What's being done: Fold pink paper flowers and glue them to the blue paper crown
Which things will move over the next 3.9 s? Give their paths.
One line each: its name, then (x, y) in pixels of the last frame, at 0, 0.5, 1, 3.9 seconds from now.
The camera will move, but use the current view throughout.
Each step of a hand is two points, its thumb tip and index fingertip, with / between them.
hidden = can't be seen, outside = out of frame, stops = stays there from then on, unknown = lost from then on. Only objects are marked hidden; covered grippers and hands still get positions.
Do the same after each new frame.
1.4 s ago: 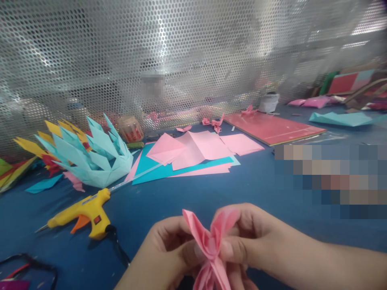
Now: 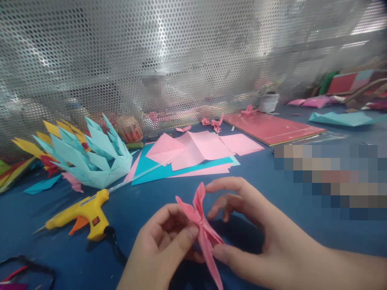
pink folded paper flower: (201, 226) (204, 229) (208, 233) (198, 228)
left hand: (204, 223)/(198, 219) (212, 227)/(201, 231) (217, 236)/(207, 240) (207, 223)/(195, 218)
right hand: (213, 241)/(206, 195) (212, 231)/(204, 236) (224, 237)/(216, 242) (219, 224)/(217, 244)

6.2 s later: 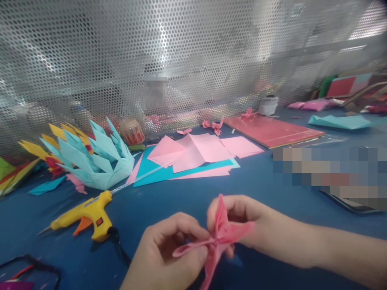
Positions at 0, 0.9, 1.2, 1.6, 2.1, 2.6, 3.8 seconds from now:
pink folded paper flower: (216, 239) (204, 225) (204, 223) (201, 219) (208, 237) (206, 232) (214, 251)
right hand: (212, 237)/(218, 234) (216, 227)/(222, 226) (218, 211)/(220, 224) (212, 222)/(213, 223) (215, 243)/(223, 234) (216, 240)/(217, 228) (227, 246)/(230, 237)

